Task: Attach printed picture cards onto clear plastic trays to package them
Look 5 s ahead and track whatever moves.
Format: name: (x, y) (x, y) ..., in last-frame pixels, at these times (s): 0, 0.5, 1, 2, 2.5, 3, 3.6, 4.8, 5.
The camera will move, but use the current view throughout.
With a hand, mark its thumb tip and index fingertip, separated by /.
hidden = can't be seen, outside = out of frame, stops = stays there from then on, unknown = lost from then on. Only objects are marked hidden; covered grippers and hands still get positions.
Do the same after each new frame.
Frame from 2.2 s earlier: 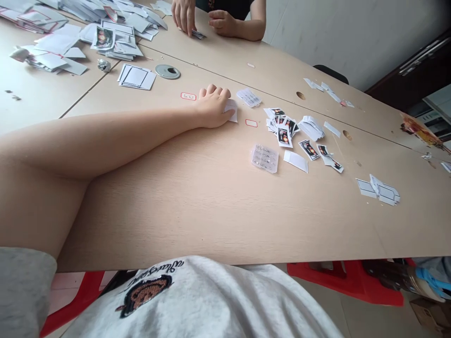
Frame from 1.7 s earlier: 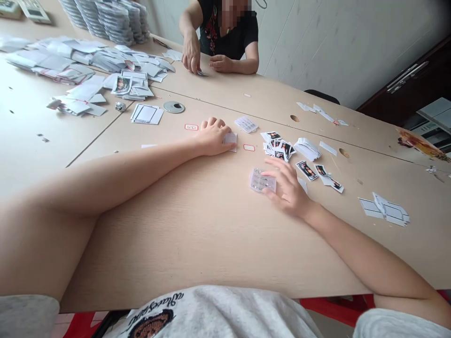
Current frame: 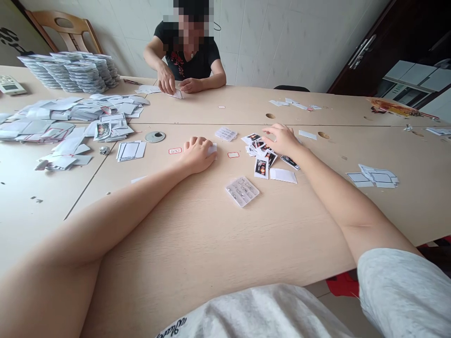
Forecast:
printed picture card with white back: hidden (264, 147) (267, 135) (228, 153) (230, 157) (230, 157) (230, 155) (232, 152) (232, 151)
white backing paper: (212, 150) (212, 150) (211, 149) (220, 157) (220, 159) (219, 159) hidden (224, 151) (224, 150)
left hand: (216, 154)/(213, 147) (215, 153)/(213, 147) (215, 153)/(213, 147) (230, 158)/(224, 158) (227, 158)/(225, 159) (224, 157)/(223, 160) (222, 157)/(222, 160) (221, 151)/(221, 154) (221, 150)/(220, 154)
right hand: (263, 138)/(262, 133) (263, 142)/(263, 143) (271, 127)/(270, 128) (235, 154)/(235, 152) (234, 156)/(234, 154) (233, 157)/(235, 155) (235, 154)/(237, 153) (238, 151)/(238, 149) (239, 150)/(239, 148)

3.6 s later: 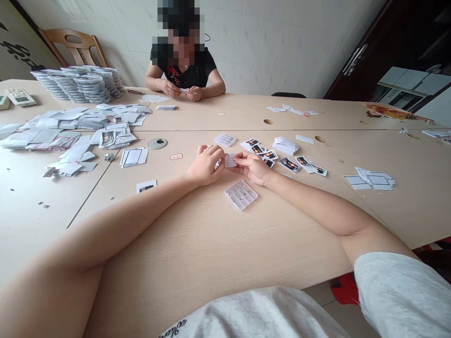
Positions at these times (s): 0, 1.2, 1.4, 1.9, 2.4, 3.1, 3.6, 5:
printed picture card with white back: (230, 161) (231, 157) (232, 157) (233, 155) (234, 153) stops
white backing paper: hidden (224, 156) (223, 156) (222, 154) (221, 152) (220, 151) stops
left hand: (222, 162)/(222, 165) (220, 156)/(220, 159) (221, 155)/(219, 159) (219, 152)/(215, 155) (216, 149)/(216, 151) (215, 147)/(218, 150) (213, 146)/(219, 150) (211, 143)/(222, 149)
right hand: (234, 160)/(236, 159) (237, 156)/(237, 154) (238, 155)/(238, 154) (238, 154)/(239, 154) (239, 153)/(238, 151) (241, 153)/(237, 150) stops

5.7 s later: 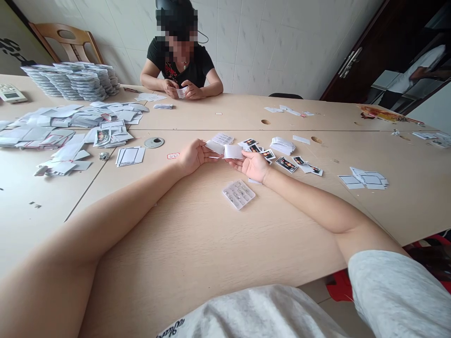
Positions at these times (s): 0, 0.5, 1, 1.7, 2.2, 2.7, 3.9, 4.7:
clear plastic compartment tray: (239, 194) (239, 194) (239, 194) (239, 194) (239, 194) (241, 195) (231, 175) (233, 176)
printed picture card with white back: (233, 151) (233, 153) (238, 148) (231, 156) (238, 153) (252, 139) (254, 136) (234, 161)
left hand: (207, 143)/(219, 147) (206, 143)/(218, 146) (207, 143)/(217, 148) (217, 153)/(217, 153) (234, 179)/(241, 156) (247, 194)/(246, 182) (250, 204)/(257, 183) (235, 161)/(230, 173)
right hand: (241, 152)/(233, 151) (241, 149)/(239, 150) (243, 148)/(240, 150) (231, 161)/(226, 157) (234, 163)/(232, 162) (248, 147)/(246, 146) (239, 158)/(233, 144) (241, 161)/(237, 179)

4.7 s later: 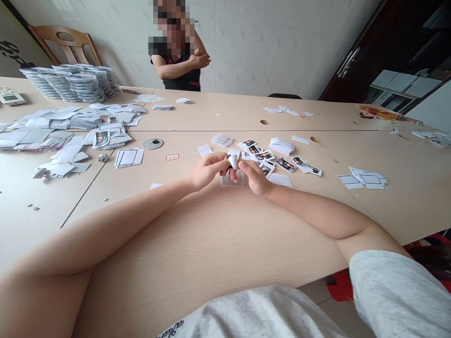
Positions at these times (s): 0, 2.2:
left hand: (234, 162)/(229, 174) (175, 208)/(177, 192)
right hand: (239, 162)/(236, 180) (243, 172)/(246, 181)

